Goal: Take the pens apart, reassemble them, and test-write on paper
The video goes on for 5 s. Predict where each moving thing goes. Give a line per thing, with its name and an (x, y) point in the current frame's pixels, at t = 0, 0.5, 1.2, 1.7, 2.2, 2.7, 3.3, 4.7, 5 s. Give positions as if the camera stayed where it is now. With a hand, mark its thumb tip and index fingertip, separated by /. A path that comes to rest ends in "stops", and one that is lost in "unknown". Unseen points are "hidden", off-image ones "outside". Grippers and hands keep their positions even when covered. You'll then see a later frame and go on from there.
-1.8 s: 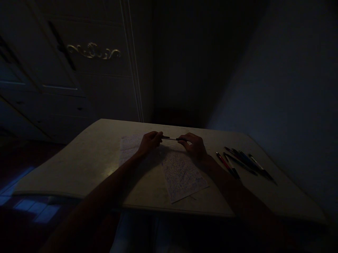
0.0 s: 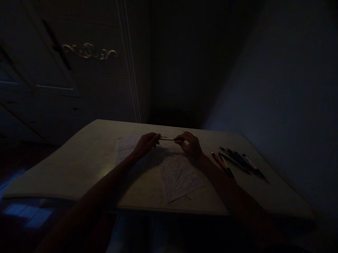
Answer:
small metallic pen tip: (184, 149) (184, 149) (184, 149) (182, 144) (180, 138) (178, 138) (178, 137) hidden hidden
left hand: (161, 135)/(160, 141) (163, 141)/(162, 141) (158, 137)/(159, 139) (156, 137)/(157, 137) (155, 138)/(155, 137) (154, 138)/(155, 137) (155, 137)/(155, 136) (157, 138)/(155, 139) (160, 139)/(157, 138)
right hand: (175, 140)/(175, 141) (176, 141)/(176, 142) (182, 136)/(181, 140) (183, 143)/(179, 142) (181, 136)/(182, 136) (178, 140)/(179, 136) (178, 139)/(179, 136) (177, 139)/(176, 138) (177, 137)/(177, 138)

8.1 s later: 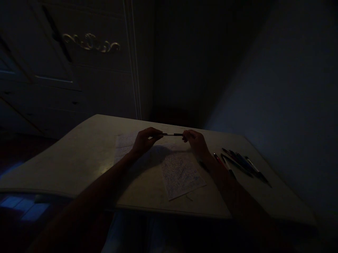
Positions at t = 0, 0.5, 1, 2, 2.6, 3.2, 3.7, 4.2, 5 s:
white pen with black grip: (171, 134) (150, 137) (147, 143) (150, 143) (158, 141) (184, 137) (180, 140) (181, 142) (178, 145)
heavily scribbled paper sheet: (180, 172) (180, 172) (180, 172) (180, 172) (180, 172) (180, 172) (180, 172) (182, 185) (186, 184)
left hand: (163, 136)/(161, 134) (143, 117)/(148, 127) (143, 126)/(144, 125) (145, 127)/(150, 126) (151, 125)/(159, 124) (156, 144)/(158, 136) (162, 154)/(161, 144) (167, 160)/(165, 143) (163, 152)/(163, 144)
right hand: (185, 131)/(183, 137) (192, 127)/(185, 135) (184, 131)/(180, 139) (167, 144)/(165, 148) (160, 148)/(162, 150) (171, 139)/(174, 139) (169, 143)/(173, 144) (171, 146)/(172, 145) (170, 148)/(169, 149)

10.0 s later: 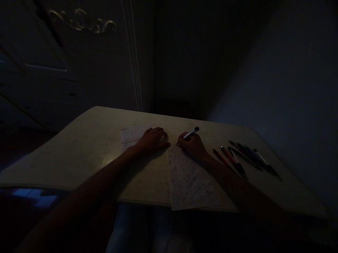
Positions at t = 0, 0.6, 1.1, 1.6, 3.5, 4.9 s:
white pen with black grip: (188, 135) (190, 135) (191, 133) (192, 132) (190, 126) (191, 132)
left hand: (169, 144)/(166, 136) (169, 144)/(167, 136) (168, 144)/(167, 136) (169, 144)/(166, 137) (165, 139)/(164, 138) (159, 136)/(163, 137)
right hand: (179, 140)/(179, 142) (180, 138)/(180, 141) (181, 138)/(181, 140) (183, 136)/(183, 139) (190, 135)/(186, 115) (186, 134)/(183, 131)

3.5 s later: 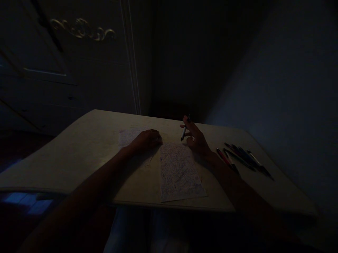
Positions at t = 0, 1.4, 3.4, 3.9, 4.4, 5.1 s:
lightly marked paper sheet: (130, 138) (130, 138) (130, 138) (130, 138) (130, 138) (142, 150)
bunch of assorted pens: (240, 158) (240, 158) (227, 156) (222, 156) (224, 156) (224, 152)
left hand: (162, 142)/(161, 141) (156, 139)/(160, 139) (114, 161)/(118, 156) (111, 165)/(116, 156) (122, 159)/(121, 152) (136, 168)/(135, 164)
right hand: (186, 137)/(181, 118) (182, 136)/(180, 134) (229, 156)/(236, 148) (218, 164)/(231, 146) (219, 164)/(225, 155) (226, 159)/(229, 152)

